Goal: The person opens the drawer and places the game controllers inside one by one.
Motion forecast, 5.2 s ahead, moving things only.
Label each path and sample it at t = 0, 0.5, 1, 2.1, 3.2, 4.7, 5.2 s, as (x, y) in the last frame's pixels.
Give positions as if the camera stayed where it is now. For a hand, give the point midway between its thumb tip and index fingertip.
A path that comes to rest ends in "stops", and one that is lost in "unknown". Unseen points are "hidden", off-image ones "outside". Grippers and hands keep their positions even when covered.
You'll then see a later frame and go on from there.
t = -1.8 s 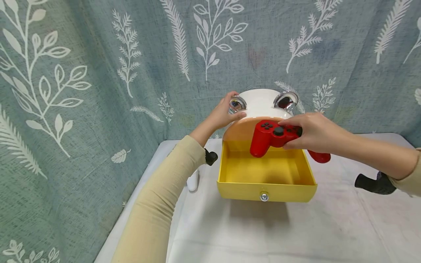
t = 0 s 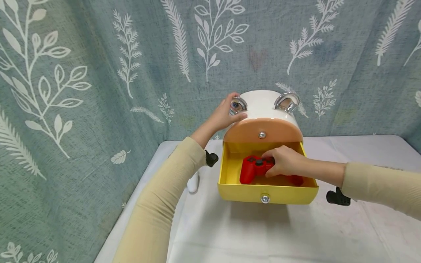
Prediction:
right hand: (255, 168) (253, 168) (253, 166) (262, 194) (251, 202) stops

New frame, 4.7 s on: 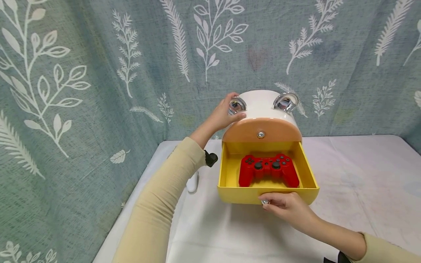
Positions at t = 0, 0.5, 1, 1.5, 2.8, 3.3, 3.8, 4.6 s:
yellow drawer: (267, 181) (266, 181) (265, 170) (262, 155) (262, 151) stops
right hand: (252, 204) (250, 203) (250, 183) (247, 162) (247, 155) (248, 155) (249, 155) (252, 137)

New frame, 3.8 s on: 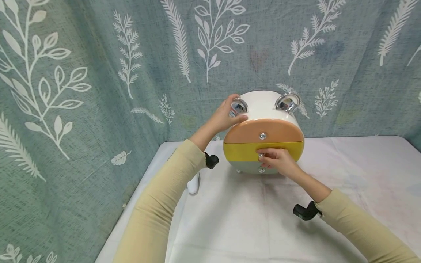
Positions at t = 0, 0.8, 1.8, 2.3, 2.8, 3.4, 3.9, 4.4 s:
left hand: (236, 106) (235, 106) (235, 106) (235, 106) (235, 106) (239, 106) (255, 136) (259, 135)
right hand: (250, 156) (253, 138) (249, 137) (259, 119) (264, 105) stops

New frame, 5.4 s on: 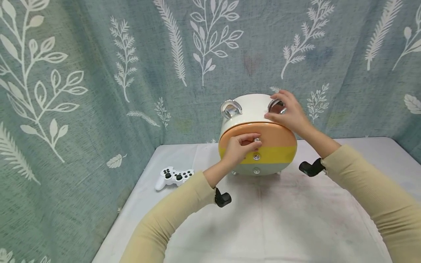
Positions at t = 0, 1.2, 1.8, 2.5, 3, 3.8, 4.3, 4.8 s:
orange drawer: (258, 136) (258, 149) (259, 155) (260, 157) stops
left hand: (253, 140) (254, 162) (255, 174) (257, 181) (256, 182) (227, 170) (183, 148) (165, 160)

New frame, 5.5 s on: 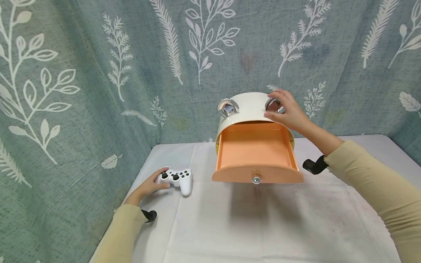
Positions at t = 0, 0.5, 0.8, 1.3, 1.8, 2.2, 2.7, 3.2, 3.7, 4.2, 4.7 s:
white game controller: (174, 177) (174, 176) (171, 173) (173, 155) (182, 140) (199, 137) (223, 136) (242, 137) (255, 143) (259, 140) (259, 139)
left hand: (162, 176) (161, 174) (158, 171) (158, 155) (166, 140) (184, 136) (207, 133) (225, 134) (238, 138) (241, 137) (243, 139)

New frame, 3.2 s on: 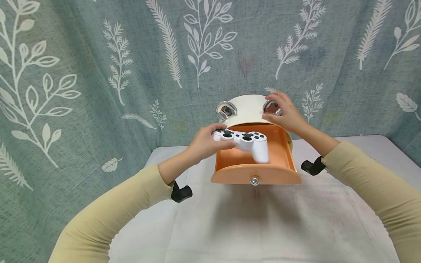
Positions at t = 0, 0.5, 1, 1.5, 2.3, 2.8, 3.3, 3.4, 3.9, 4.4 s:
white game controller: (239, 139) (252, 144) (256, 142) stops
left hand: (223, 136) (236, 140) (240, 139) (242, 141) (240, 140) (229, 132) (242, 169) (247, 184) (257, 194) (255, 182)

